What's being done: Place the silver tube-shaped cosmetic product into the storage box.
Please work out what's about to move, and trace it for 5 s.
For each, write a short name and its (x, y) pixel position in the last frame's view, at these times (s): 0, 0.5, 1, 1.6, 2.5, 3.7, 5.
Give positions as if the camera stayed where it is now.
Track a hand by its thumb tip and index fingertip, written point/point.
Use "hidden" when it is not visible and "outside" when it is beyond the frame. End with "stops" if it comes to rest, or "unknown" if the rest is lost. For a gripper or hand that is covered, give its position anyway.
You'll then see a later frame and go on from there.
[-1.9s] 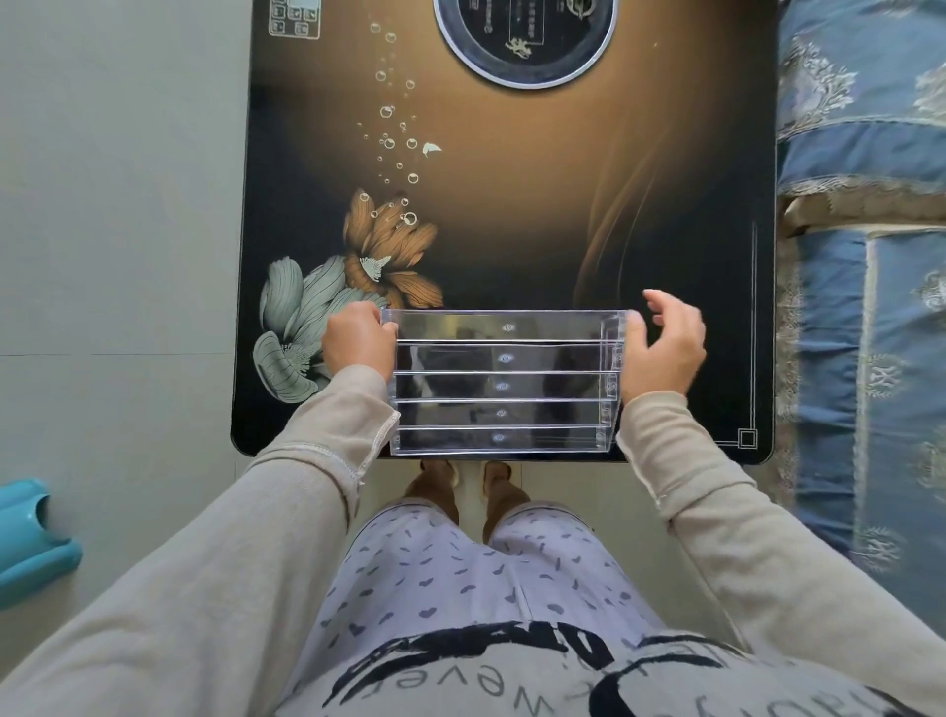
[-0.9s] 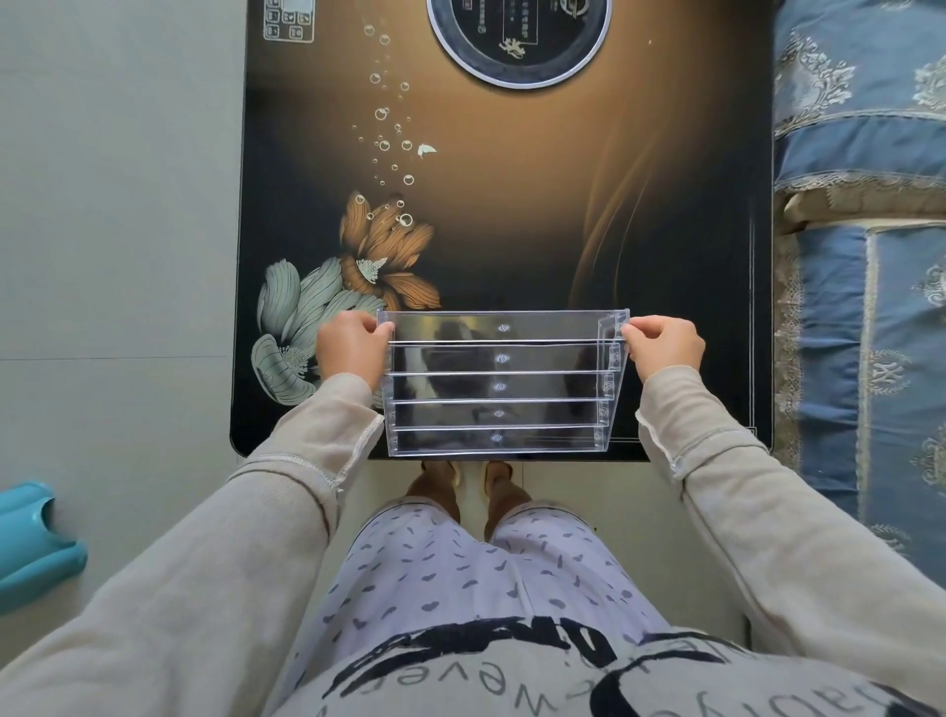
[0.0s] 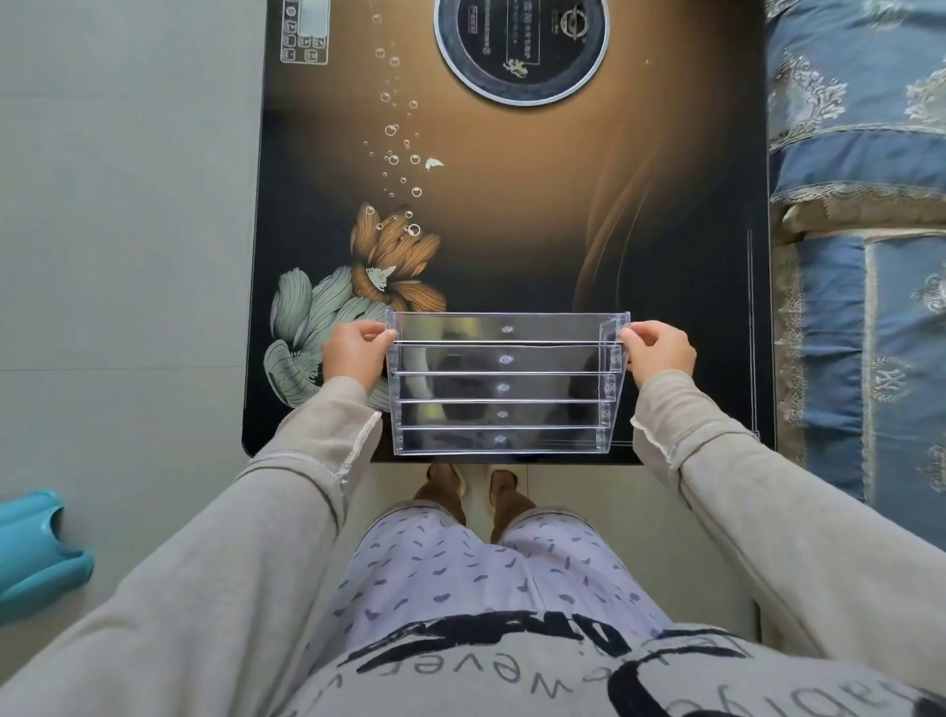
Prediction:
left hand: (392, 331)/(384, 327) (356, 505)/(367, 506) (341, 502)/(354, 495) outside outside outside outside
right hand: (626, 331)/(621, 330) (618, 511)/(606, 507) (603, 485)/(592, 487) (550, 481)/(555, 477) (395, 560)/(394, 588) (79, 393)/(90, 399) (78, 76)/(74, 87)

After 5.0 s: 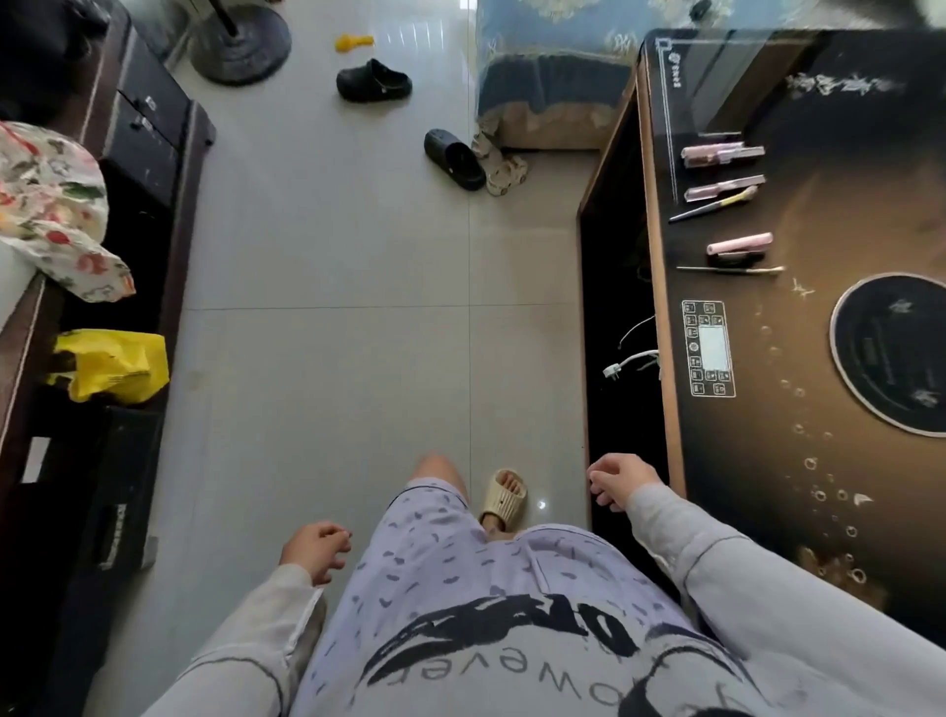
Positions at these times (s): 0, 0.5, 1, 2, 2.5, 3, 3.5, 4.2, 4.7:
silver cosmetic tube: (727, 155) (727, 155) (727, 155) (727, 155) (736, 153) (731, 167) (701, 124) (614, 124) (644, 140)
silver cosmetic tube: (724, 188) (724, 188) (724, 188) (724, 188) (726, 186) (721, 199) (723, 195) (679, 265) (587, 307)
left hand: (341, 536)/(349, 534) (396, 320)/(403, 320) (477, 186)/(484, 191) (643, 112)/(637, 129) (722, 148)/(717, 150) (720, 161)/(711, 161) (694, 123)/(687, 113) (605, 126)/(607, 115) (636, 133)/(634, 118)
right hand: (596, 474)/(583, 478) (619, 406)/(611, 403) (597, 369)/(592, 353) (676, 244)/(677, 222) (725, 181)/(726, 196) (717, 187)/(710, 206) (718, 199)/(713, 201) (665, 282)/(673, 263) (566, 304)/(576, 304)

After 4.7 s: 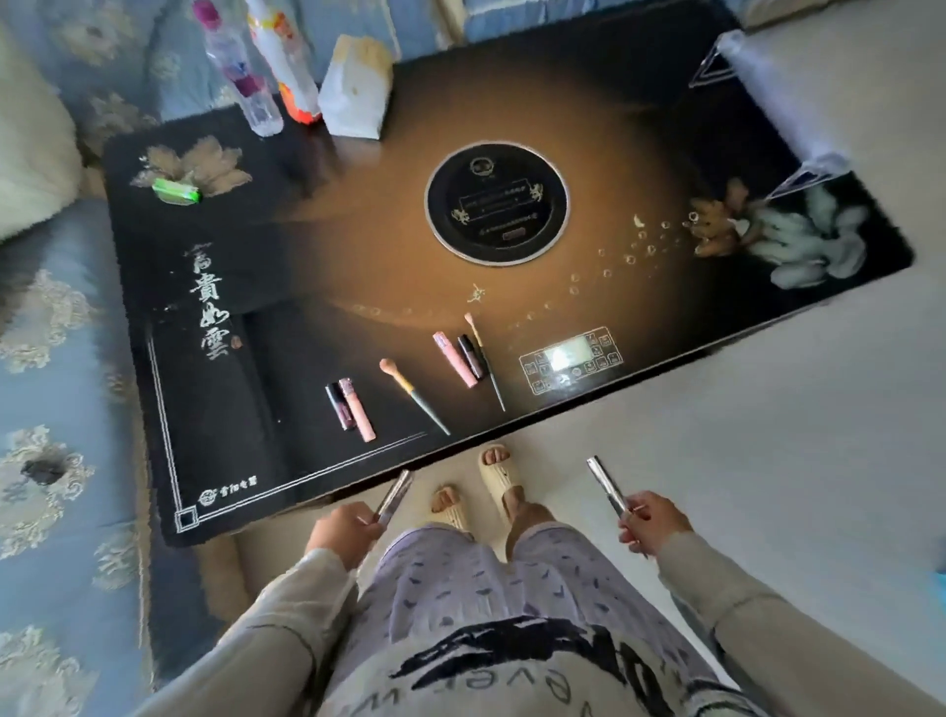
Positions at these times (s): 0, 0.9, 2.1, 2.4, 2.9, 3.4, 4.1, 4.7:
silver cosmetic tube: (390, 503) (550, 470) (848, 330) (878, 322) (928, 299) outside outside outside
silver cosmetic tube: (610, 491) (704, 682) (944, 546) outside outside outside outside outside
left hand: (385, 516)/(380, 531) (543, 477)/(530, 470) (859, 320)/(835, 320) (895, 311)/(868, 312) outside/(922, 302) outside outside outside
right hand: (626, 516)/(620, 505) outside/(700, 709) (941, 563)/outside outside outside outside outside outside

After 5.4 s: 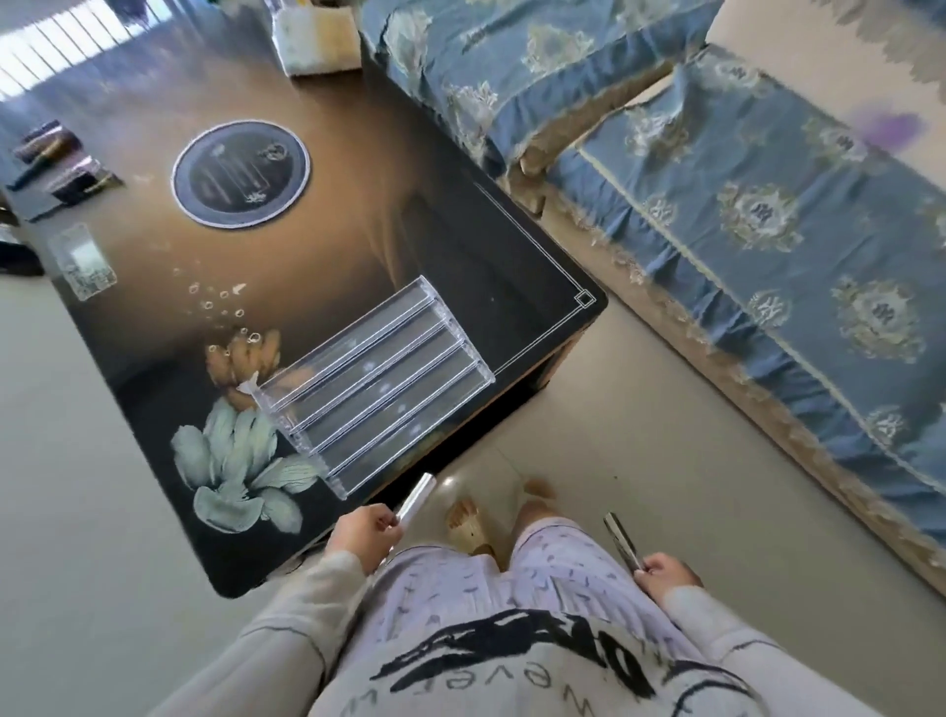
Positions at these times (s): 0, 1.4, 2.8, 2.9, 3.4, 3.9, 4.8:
silver cosmetic tube: (411, 506) (319, 415) (290, 359) stops
silver cosmetic tube: (625, 547) (467, 329) (379, 282) stops
left hand: (397, 528)/(400, 535) (328, 431)/(331, 430) (300, 365)/(291, 360) (301, 366)/(292, 358) (303, 366)/(294, 358) (297, 368)/(293, 360) (291, 369)/(294, 362)
right hand: (635, 573)/(635, 570) (493, 349)/(484, 344) (391, 296)/(379, 298) stops

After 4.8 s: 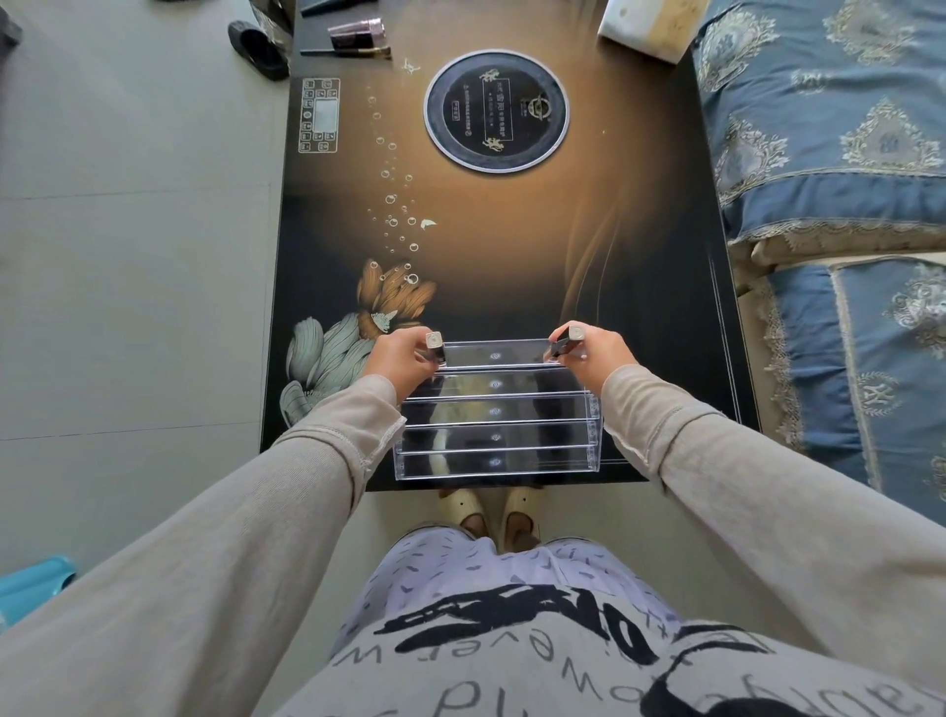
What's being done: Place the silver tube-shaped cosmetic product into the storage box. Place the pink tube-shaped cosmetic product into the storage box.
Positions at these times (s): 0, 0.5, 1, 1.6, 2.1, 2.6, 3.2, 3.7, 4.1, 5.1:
left hand: (433, 360)/(439, 352) (430, 366)/(438, 348) (381, 517)/(389, 512) (385, 608)/(391, 598) outside outside outside outside outside outside
right hand: (562, 352)/(553, 344) (560, 359)/(557, 336) (603, 493)/(596, 484) (597, 501)/(591, 498) (522, 520)/(527, 544) (422, 564)/(421, 590) (354, 604)/(358, 602) (176, 538)/(177, 542) (94, 487)/(103, 490) (112, 293)/(101, 293)

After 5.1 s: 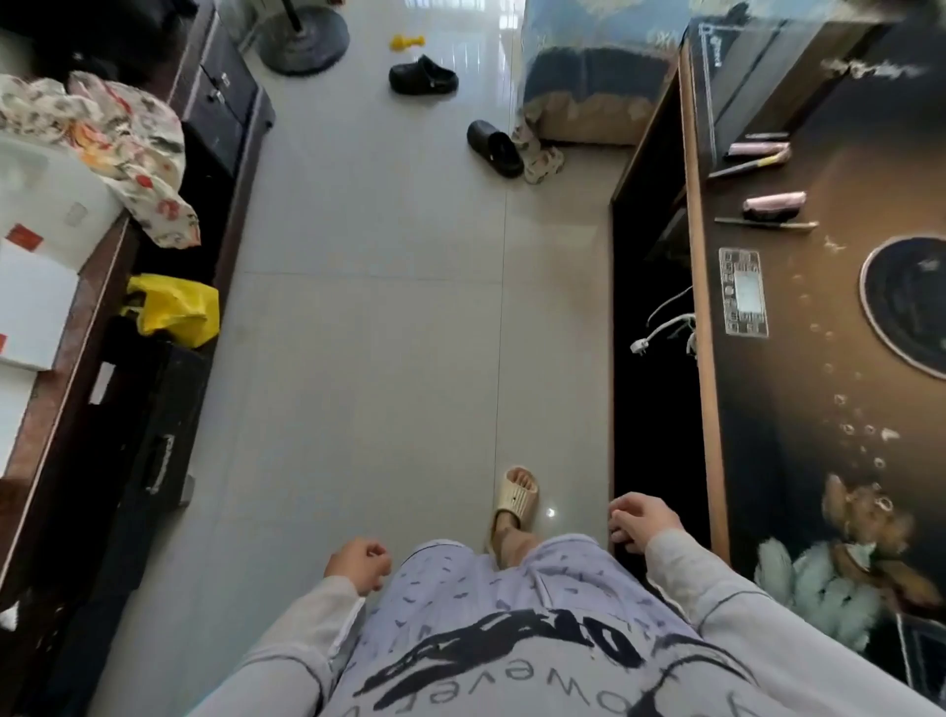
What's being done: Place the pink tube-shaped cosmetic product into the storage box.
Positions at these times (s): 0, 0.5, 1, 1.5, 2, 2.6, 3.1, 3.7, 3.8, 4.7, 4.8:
pink cosmetic tube: (758, 148) (758, 148) (758, 148) (758, 148) (758, 148) (758, 148) (777, 149) (775, 158) (771, 162) (753, 136) (731, 128)
pink cosmetic tube: (774, 201) (774, 201) (774, 201) (774, 201) (774, 201) (774, 201) (776, 202) (756, 191) (754, 187) (752, 192) (741, 201)
left hand: (381, 563)/(389, 568) (405, 361)/(414, 356) (472, 170)/(481, 161) (510, 155)/(520, 148) (637, 121)/(648, 114) (747, 110)/(734, 126) (767, 143)/(762, 149) (767, 148)/(757, 155) (760, 155)/(752, 161) (750, 133)/(735, 140) (729, 124)/(715, 132)
right hand: (619, 517)/(606, 514) (631, 391)/(620, 386) (610, 350)/(604, 333) (666, 270)/(666, 250) (703, 247)/(701, 232) (755, 212)/(744, 211) (799, 189)/(786, 208) (773, 184)/(762, 207) (769, 180)/(756, 203) (752, 177)/(754, 183) (739, 186)/(743, 188)

